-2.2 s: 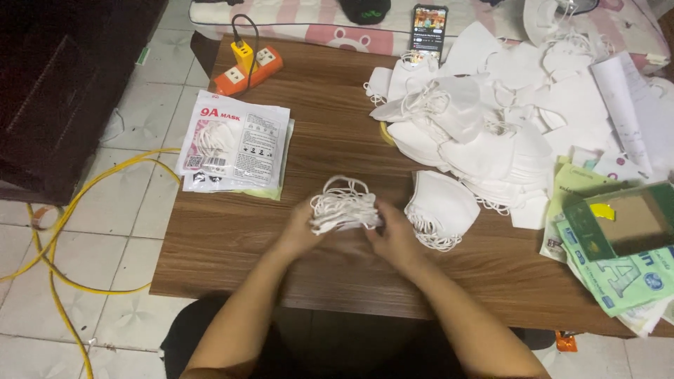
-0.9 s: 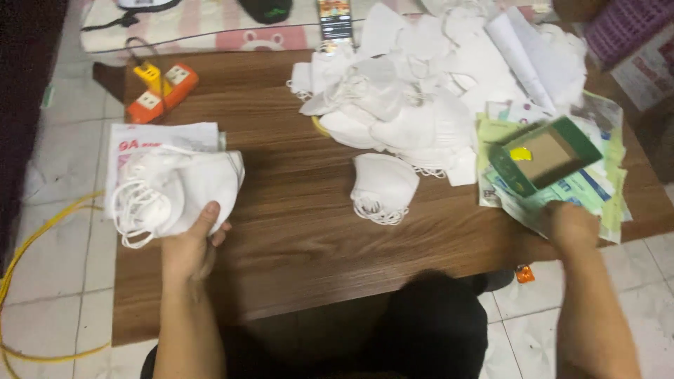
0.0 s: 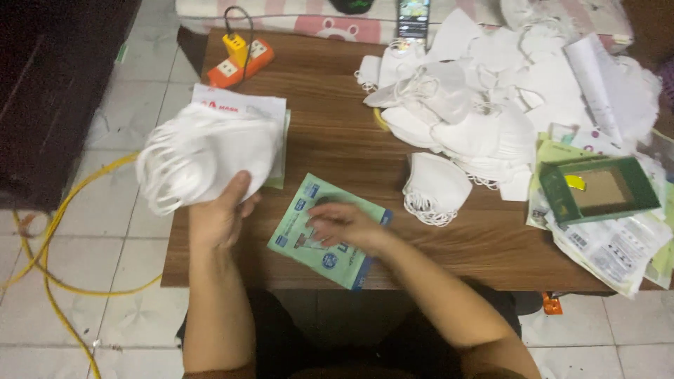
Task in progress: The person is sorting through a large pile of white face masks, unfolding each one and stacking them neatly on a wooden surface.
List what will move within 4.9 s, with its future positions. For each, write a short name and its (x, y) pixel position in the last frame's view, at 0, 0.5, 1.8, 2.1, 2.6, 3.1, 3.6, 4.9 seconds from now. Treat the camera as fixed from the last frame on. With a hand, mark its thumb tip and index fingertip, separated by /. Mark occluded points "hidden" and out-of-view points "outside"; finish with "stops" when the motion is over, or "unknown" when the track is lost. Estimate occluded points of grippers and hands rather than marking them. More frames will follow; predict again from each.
stack of white face masks: (209, 158) (367, 221) (423, 199) (437, 193) (430, 197) (417, 200) (358, 219) hidden
green 9A mask pouch: (329, 232) (312, 225) (319, 214) (329, 218) (323, 212) (317, 207) (311, 218) (347, 237)
left hand: (244, 166)/(235, 167) (356, 242)/(354, 222) (346, 223)/(346, 214) (363, 224)/(350, 212) (377, 234)/(357, 216) (368, 222)/(354, 215) (362, 220)/(355, 209) (401, 269)/(411, 243)
right hand: (314, 225)/(309, 213) (379, 242)/(373, 222) (437, 204)/(434, 181) (453, 199)/(448, 176) (443, 202)/(442, 173) (427, 204)/(427, 185) (367, 224)/(368, 212) (378, 208)/(381, 199)

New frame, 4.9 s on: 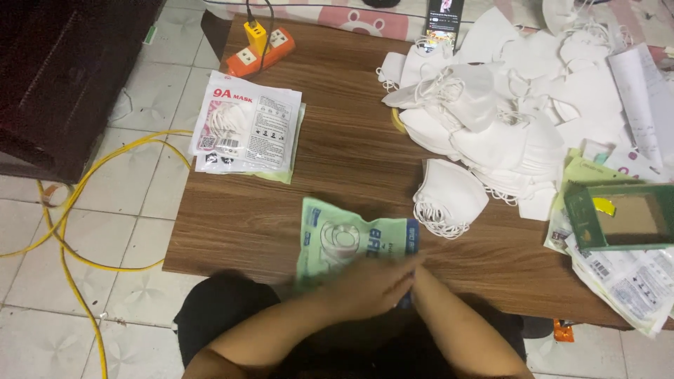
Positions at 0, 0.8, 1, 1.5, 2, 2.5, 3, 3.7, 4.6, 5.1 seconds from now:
green 9A mask pouch: (353, 244) (322, 223) (306, 216) (293, 166) (353, 132) stops
bunch of white face masks: hidden hidden hidden hidden (447, 198) (444, 196) (418, 204) (374, 222) (356, 224) (372, 235)
white face mask: hidden hidden hidden hidden hidden hidden hidden (438, 190) (385, 239) (379, 240)
left hand: (408, 281)/(420, 255) (299, 176)/(308, 192) (287, 172)/(295, 186) (319, 184)/(312, 168) (361, 234)/(364, 220) (366, 223)/(372, 209) (360, 207)/(365, 194) (352, 203)/(363, 205) (356, 205)/(364, 205) (359, 209)/(368, 207)
right hand: (390, 212)/(394, 203) (411, 217)/(389, 207) (352, 216)/(359, 209) (406, 169)/(407, 157) (442, 205)/(469, 178) (440, 205)/(460, 188) (429, 206)/(433, 196) (432, 204)/(451, 179) (390, 215)/(392, 211) (384, 216)/(385, 213)

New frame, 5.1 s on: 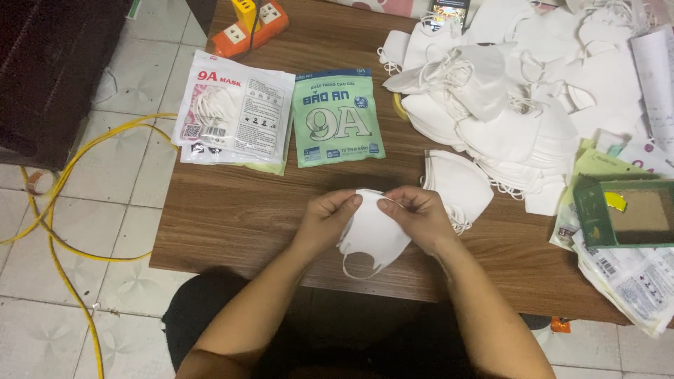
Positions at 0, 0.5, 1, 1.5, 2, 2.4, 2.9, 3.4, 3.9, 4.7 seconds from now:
bunch of white face masks: (369, 226) (365, 208) (365, 208) (364, 210) (355, 198) (355, 209) (368, 224) (365, 226) (364, 218) (363, 228)
white face mask: (460, 184) (441, 182) (442, 181) (442, 183) (425, 207) (383, 243) (377, 229) hidden hidden hidden
left hand: (355, 199)/(364, 197) (345, 191)/(354, 191) (347, 192)/(357, 192) (346, 193)/(355, 192) (342, 189)/(350, 187) (351, 194)/(358, 193) (349, 193)/(360, 194) (346, 195)/(352, 198) (345, 203)/(345, 194) (345, 204)/(344, 194)
right hand: (381, 206)/(382, 203) (439, 189)/(455, 167) (438, 184)/(454, 165) (439, 188)/(447, 175) (420, 208)/(433, 198) (370, 220)/(379, 206) (376, 202)/(382, 192) (459, 98)/(453, 88) (464, 36)/outside (497, 58)/(493, 20)

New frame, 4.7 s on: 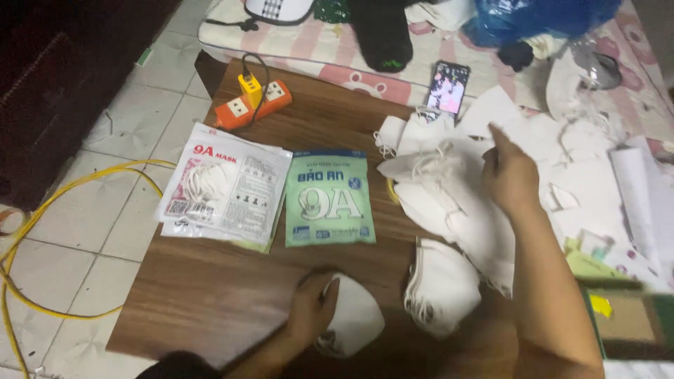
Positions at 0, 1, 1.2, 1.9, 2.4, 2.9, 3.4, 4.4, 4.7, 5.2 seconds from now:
bunch of white face masks: (353, 316) (361, 318) (364, 321) (369, 320) (364, 305) (360, 326) (380, 340) (374, 322) (370, 314) (364, 321)
white face mask: (444, 282) (444, 282) (444, 282) (433, 288) (438, 315) (391, 341) (386, 345) hidden hidden hidden
white face mask: hidden hidden hidden hidden hidden (447, 294) (447, 294) (436, 281) (434, 288) (406, 341)
left hand: (336, 286)/(337, 275) (341, 283)/(347, 279) (347, 285)/(352, 281) (354, 284)/(360, 283) (350, 282)/(355, 280) (365, 300)/(372, 297) (375, 315)/(379, 304) (361, 297)/(363, 288) (357, 290)/(359, 284) (361, 296)/(366, 289)
right hand: (495, 161)/(492, 127) (431, 286)/(451, 264) (429, 289)/(448, 259) (429, 293)/(446, 265) (431, 316)/(443, 298) (396, 321)/(400, 316) (386, 320)/(391, 317) (442, 283)/(451, 265) (441, 285)/(452, 269) (399, 315)/(399, 311)

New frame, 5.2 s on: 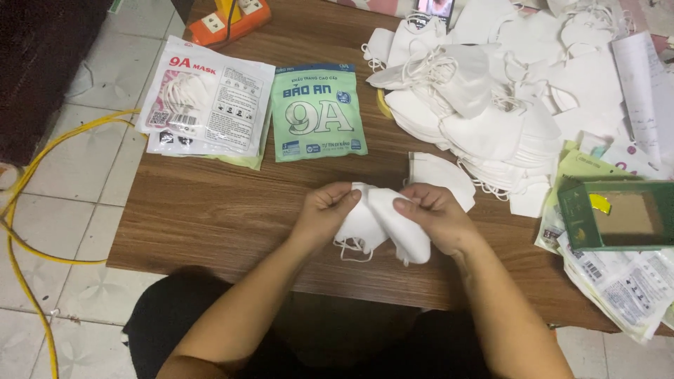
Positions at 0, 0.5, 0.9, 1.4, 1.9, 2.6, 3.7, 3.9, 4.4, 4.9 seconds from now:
bunch of white face masks: (360, 219) (363, 224) (378, 230) (373, 219) (369, 217) (364, 223) (376, 221) (378, 223) (376, 217) (371, 215)
white face mask: (402, 223) (383, 230) (383, 232) hidden hidden hidden hidden hidden hidden hidden
white face mask: (442, 177) (442, 177) (442, 177) (426, 182) (426, 185) (386, 227) hidden hidden hidden hidden
white face mask: hidden hidden hidden hidden hidden (441, 179) (441, 179) (441, 179) (429, 185) (437, 185)
left hand: (356, 194)/(360, 190) (355, 194)/(363, 191) (365, 199)/(369, 194) (353, 193)/(356, 189) (351, 192)/(353, 188) (354, 192)/(359, 187) (364, 202)/(354, 154) (366, 212)/(376, 194) (357, 206)/(368, 188) (355, 203)/(364, 184)
right hand: (394, 204)/(394, 204) (388, 202)/(390, 205) (386, 201)/(388, 204) (430, 187)/(444, 166) (433, 180)/(440, 171) (384, 203)/(388, 209) (382, 220)/(388, 209) (383, 218)/(389, 210) (435, 192)/(451, 170) (457, 176)/(462, 172)

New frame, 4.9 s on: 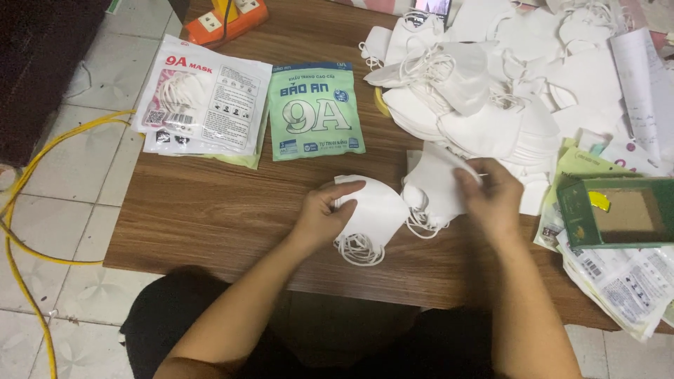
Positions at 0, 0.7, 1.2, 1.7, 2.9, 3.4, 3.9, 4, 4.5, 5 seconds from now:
bunch of white face masks: (371, 215) (372, 225) (374, 222) (369, 216) (377, 227) (371, 221) (369, 216) (366, 214) (362, 224) (379, 226)
white face mask: (437, 184) (383, 223) hidden hidden hidden hidden hidden hidden hidden hidden
white face mask: hidden (439, 173) (428, 181) (431, 186) (387, 226) hidden hidden hidden hidden hidden
white face mask: hidden hidden hidden hidden (440, 174) (426, 181) (431, 183) (443, 177) (390, 223) (384, 225)
left hand: (355, 203)/(364, 184) (360, 194)/(364, 191) (356, 192)/(361, 194) (350, 191)/(354, 190) (361, 199)/(367, 196) (352, 191)/(357, 191) (348, 190)/(354, 189) (347, 189)/(351, 189) (353, 191)/(358, 192) (359, 200)/(362, 196)
right hand: (457, 175)/(462, 171) (393, 204)/(396, 200) (429, 192)/(443, 169) (449, 177)/(453, 170) (395, 207)/(398, 205) (436, 194)/(447, 171) (441, 186)/(450, 175) (460, 177)/(465, 171) (391, 205)/(398, 209) (387, 208)/(393, 209)

